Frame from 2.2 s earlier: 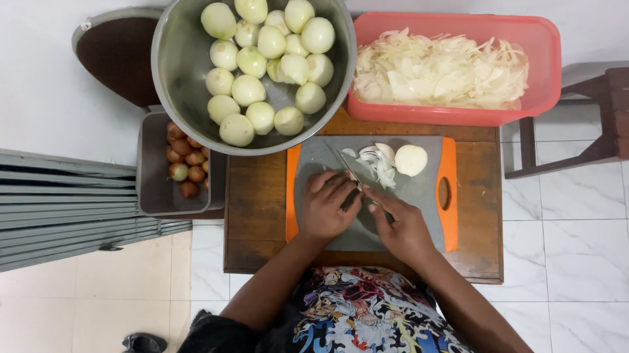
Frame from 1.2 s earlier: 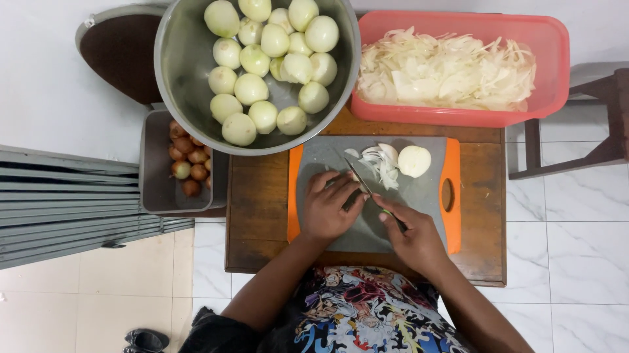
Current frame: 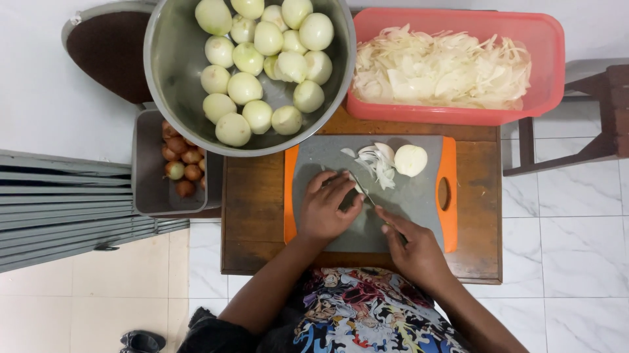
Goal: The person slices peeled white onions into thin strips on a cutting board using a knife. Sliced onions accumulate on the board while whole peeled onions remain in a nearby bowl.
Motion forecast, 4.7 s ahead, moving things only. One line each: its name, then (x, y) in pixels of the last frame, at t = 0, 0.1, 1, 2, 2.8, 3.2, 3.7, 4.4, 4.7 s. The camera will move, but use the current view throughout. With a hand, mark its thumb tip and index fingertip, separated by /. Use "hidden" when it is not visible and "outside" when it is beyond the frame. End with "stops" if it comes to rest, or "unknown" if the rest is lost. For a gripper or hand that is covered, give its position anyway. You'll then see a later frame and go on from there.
kitchen knife with green handle: (374, 205) (374, 205) (370, 197) (372, 198) (370, 196) (368, 194) (370, 200) (394, 205) (391, 205)
right hand: (384, 226)/(376, 209) (387, 225)/(379, 208) (379, 217)/(372, 198) (385, 219)/(376, 201) (379, 215)/(370, 198) (376, 214)/(368, 196) (378, 219)/(370, 201) (405, 223)/(399, 201) (402, 228)/(394, 205)

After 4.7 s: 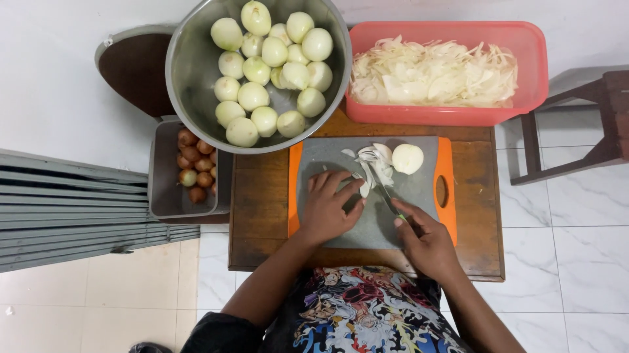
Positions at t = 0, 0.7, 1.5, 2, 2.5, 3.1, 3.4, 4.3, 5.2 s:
kitchen knife with green handle: (388, 198) (392, 199) (418, 205) (408, 232) (363, 226) (343, 205) (354, 189) (380, 186) (355, 191)
peeled onion half: (407, 158) (407, 158) (407, 158) (410, 159) (393, 155) (301, 177) (303, 181) (337, 192) (339, 192)
left hand: (361, 199)/(362, 183) (354, 193)/(341, 186) (383, 224)/(386, 168) (416, 169)/(409, 139) (407, 168)/(404, 131) (290, 181)/(291, 156) (308, 200)/(296, 167) (339, 206)/(344, 186) (335, 202)/(350, 182)
right hand: (400, 219)/(392, 198) (406, 227)/(402, 205) (430, 239)/(439, 217) (423, 258)/(416, 240) (370, 237)/(365, 226) (356, 220)/(352, 210) (363, 203)/(360, 196) (392, 211)/(387, 200) (367, 222)/(358, 195)

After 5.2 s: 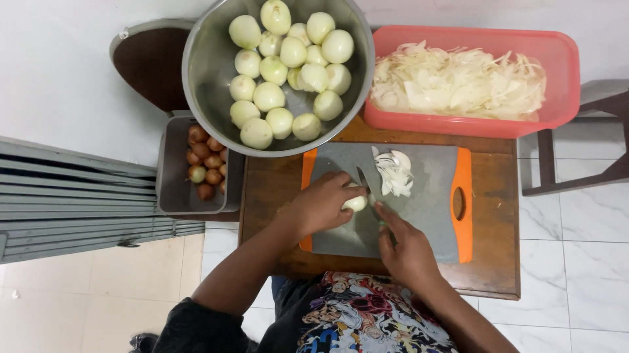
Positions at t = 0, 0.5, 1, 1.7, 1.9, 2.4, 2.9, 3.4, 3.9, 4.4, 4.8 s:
right hand: (382, 231)/(375, 203) (387, 237)/(381, 211) (387, 227)/(381, 201) (378, 217)/(371, 194) (382, 230)/(375, 206) (386, 221)/(378, 199) (378, 213)/(369, 191) (383, 224)/(376, 199) (384, 223)/(378, 198) (380, 220)/(373, 196) (378, 226)/(371, 203)

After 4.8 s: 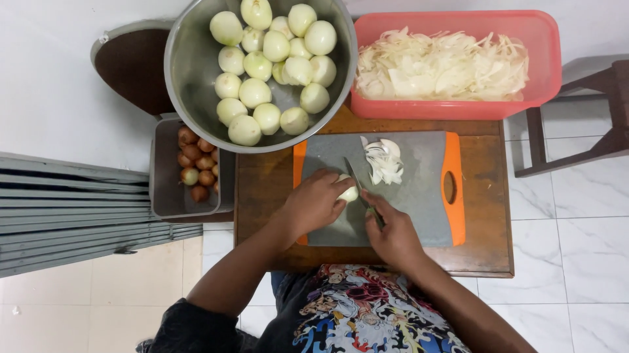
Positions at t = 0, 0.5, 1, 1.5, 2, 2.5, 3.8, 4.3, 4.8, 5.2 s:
kitchen knife with green handle: (362, 190) (378, 183) (368, 185) (365, 180) (375, 181) (390, 189) (412, 194) (394, 192) (396, 138) (403, 151)
peeled onion half: (346, 189) (349, 187) (350, 185) (350, 185) (349, 186) (350, 187) (350, 187) (339, 179) stops
left hand: (345, 201)/(353, 181) (348, 200)/(356, 180) (351, 198)/(359, 177) (350, 195)/(359, 176) (350, 196)/(356, 176) (372, 216)/(374, 183) (364, 202)/(355, 169) (344, 187)/(341, 167) (342, 187)/(337, 167) (342, 186)/(336, 166)
right hand: (370, 215)/(362, 193) (390, 205)/(380, 182) (379, 207)/(372, 185) (375, 200)/(367, 180) (385, 202)/(375, 180) (396, 218)/(408, 196) (426, 223)/(422, 204) (414, 216)/(408, 199) (417, 151)/(406, 142) (435, 157)/(417, 153)

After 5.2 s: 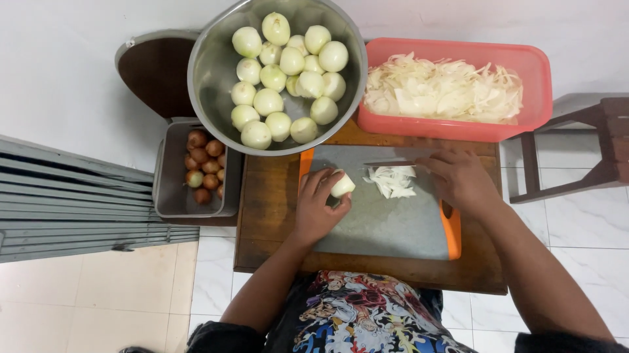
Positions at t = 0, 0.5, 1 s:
kitchen knife with green handle: (405, 164) (415, 203) (396, 197)
right hand: (435, 171)/(418, 166) (434, 213)/(421, 201) (406, 215)/(403, 199)

